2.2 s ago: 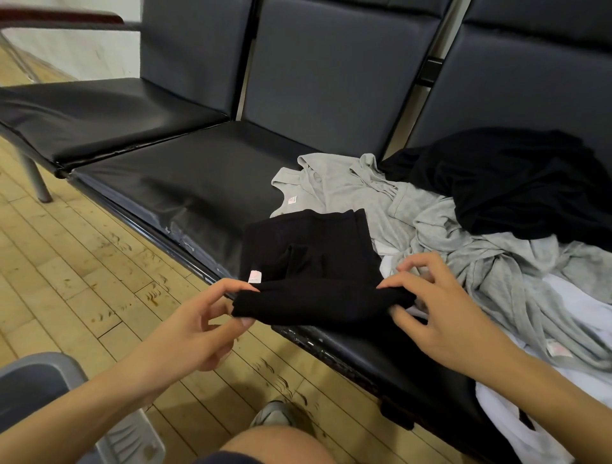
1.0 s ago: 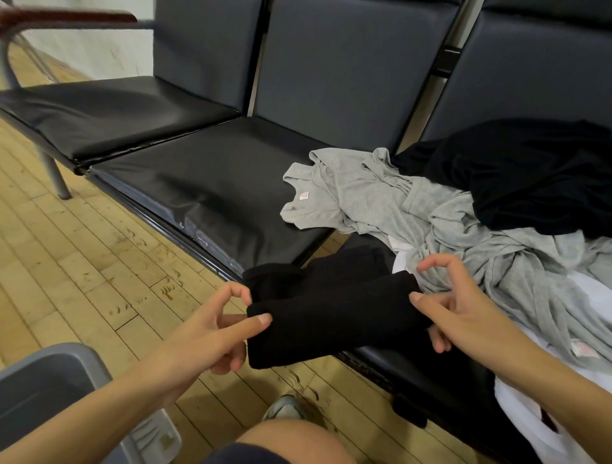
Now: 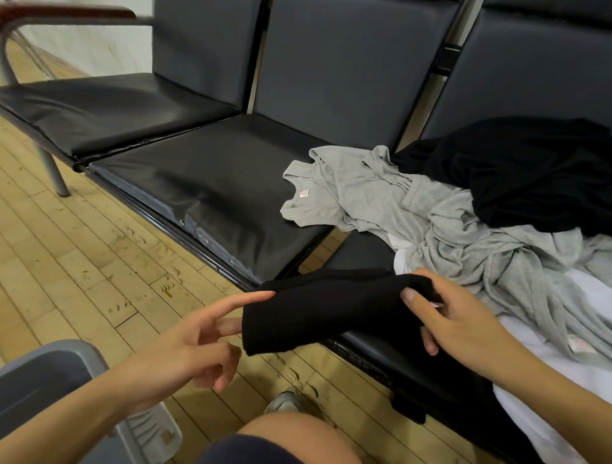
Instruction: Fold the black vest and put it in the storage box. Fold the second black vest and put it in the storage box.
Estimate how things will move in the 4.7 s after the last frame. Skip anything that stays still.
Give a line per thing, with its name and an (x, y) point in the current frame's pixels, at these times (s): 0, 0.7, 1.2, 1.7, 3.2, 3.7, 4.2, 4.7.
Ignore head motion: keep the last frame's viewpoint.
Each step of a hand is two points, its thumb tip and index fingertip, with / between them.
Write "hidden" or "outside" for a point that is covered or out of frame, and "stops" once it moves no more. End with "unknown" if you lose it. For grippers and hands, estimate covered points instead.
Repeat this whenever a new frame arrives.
black vest: (335, 308) (329, 306) (281, 311) (67, 446) outside outside outside hidden
left hand: (241, 356)/(274, 294) (265, 320)/(279, 331) (215, 300)/(231, 303) (19, 381)/(46, 383) (135, 422)/(137, 398) (124, 426)/(129, 399) (153, 340)/(173, 285) (429, 244)/(444, 204)
right hand: (403, 292)/(397, 296) (393, 283)/(409, 301) (354, 297)/(354, 305) outside/(134, 407) outside/(134, 442) (75, 453)/(37, 437) (221, 357)/(194, 328) (514, 279)/(501, 244)

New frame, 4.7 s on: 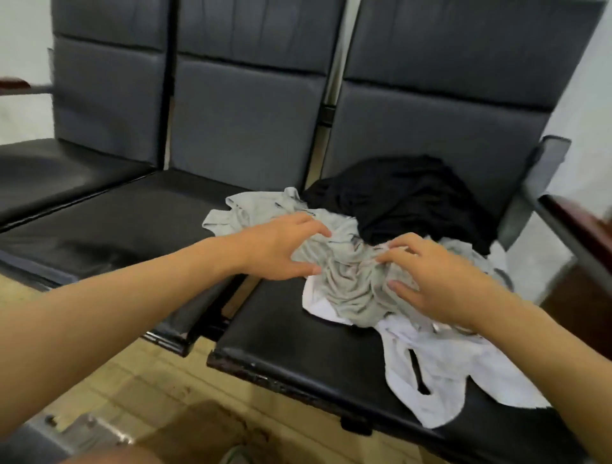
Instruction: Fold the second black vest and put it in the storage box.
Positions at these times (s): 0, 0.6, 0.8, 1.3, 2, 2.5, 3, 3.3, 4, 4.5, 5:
black vest: (411, 199) (410, 199) (424, 172) (463, 159) (413, 256) (393, 282) (395, 280) (397, 278) (389, 266) (405, 247) (406, 236)
left hand: (320, 268)/(328, 233) (362, 213)/(364, 191) (384, 158)/(382, 119) (477, 28)/outside (403, 173)/(422, 158) (392, 235)/(406, 217) (376, 259)/(382, 262) (413, 206)/(416, 184) (342, 201)/(347, 203) (453, 133)/(428, 144) (413, 62)/(422, 63)
right hand: (384, 283)/(374, 258) (443, 227)/(438, 204) (466, 190)/(460, 188) (503, 104)/(510, 56) (441, 220)/(447, 196) (431, 244)/(423, 247) (428, 227)/(424, 220) (431, 237)/(417, 231) (457, 176)/(457, 177) (478, 82)/(471, 88) (424, 159)/(421, 157)

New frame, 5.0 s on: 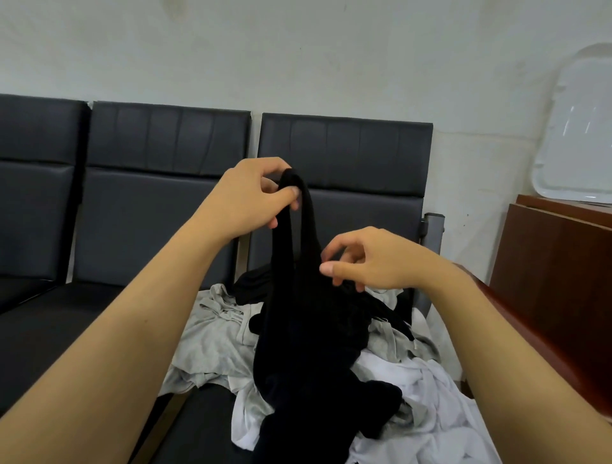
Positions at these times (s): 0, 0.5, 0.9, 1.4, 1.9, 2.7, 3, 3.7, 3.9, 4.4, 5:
black vest: (314, 349) (312, 343) (309, 344) (310, 332) (309, 328) (323, 322) (323, 312) (327, 263) (326, 257) (475, 188) (324, 275)
left hand: (293, 189)/(300, 190) (290, 181)/(303, 176) (284, 164)/(287, 165) (272, 167)/(278, 164) (268, 173)/(266, 176) (262, 173)/(272, 153) (256, 140)/(254, 141) (233, 41)/(246, 31) outside unknown
right hand: (320, 266)/(320, 261) (322, 290)/(309, 252) (311, 304)/(303, 243) (326, 245)/(320, 222) (364, 205)/(358, 217) (405, 200)/(389, 174) (412, 179)/(399, 144) (441, 129)/(422, 122) (468, 75)/(446, 83) unknown

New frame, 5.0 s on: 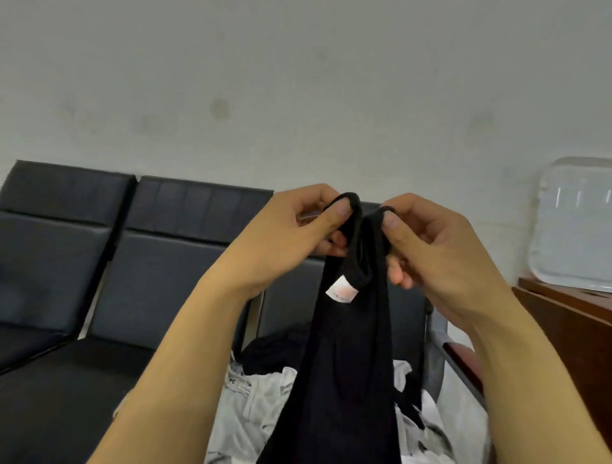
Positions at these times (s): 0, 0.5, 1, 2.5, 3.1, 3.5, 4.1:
black vest: (344, 373) (330, 395) (379, 388) (373, 417) (346, 432) (331, 451) outside
left hand: (345, 206)/(348, 229) (349, 271)/(349, 259) (379, 275)/(374, 259) (362, 330)/(377, 356) (344, 303)/(334, 311) (328, 305)/(322, 306) (286, 288)/(288, 292)
right hand: (384, 217)/(371, 226) (350, 263)/(331, 254) (406, 252)/(403, 262) (442, 241)/(445, 250) (398, 334)/(382, 351) (354, 455)/(344, 409) outside/(378, 453)

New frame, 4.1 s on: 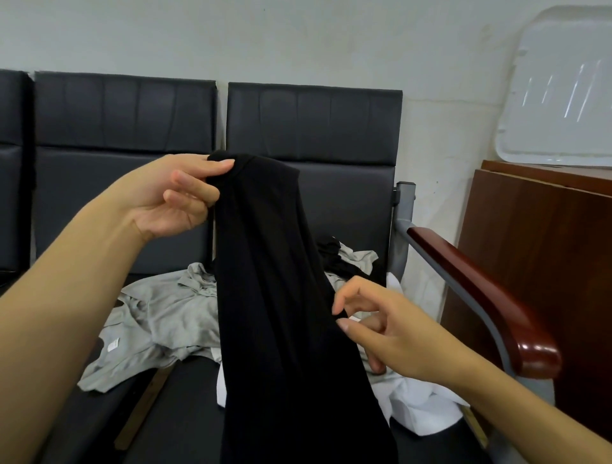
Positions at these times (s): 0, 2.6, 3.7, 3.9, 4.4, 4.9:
black vest: (287, 330) (313, 237) (296, 249) (273, 227) (243, 209) (277, 253)
left hand: (229, 170)/(229, 170) (183, 78)/(200, 142) (215, 96)/(230, 97) (186, 26)/(200, 20) outside (195, 121)/(202, 105)
right hand: (340, 322)/(338, 312) (347, 64)/(382, 89) (405, 128)/(370, 101) (417, 102)/(388, 67) (402, 61)/(376, 28) (353, 128)/(339, 109)

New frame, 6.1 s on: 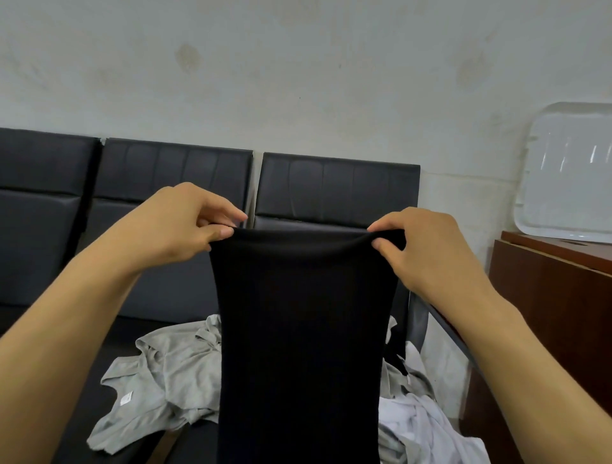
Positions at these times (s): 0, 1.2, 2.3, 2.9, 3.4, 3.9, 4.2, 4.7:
black vest: (302, 340) (321, 408) outside outside outside (307, 436) (306, 438) (309, 442)
left hand: (230, 228)/(250, 215) (240, 414)/(236, 427) outside outside outside outside outside outside
right hand: (375, 235)/(367, 223) (412, 421)/(393, 407) outside outside outside (378, 445)/outside (372, 451)/(381, 462) outside

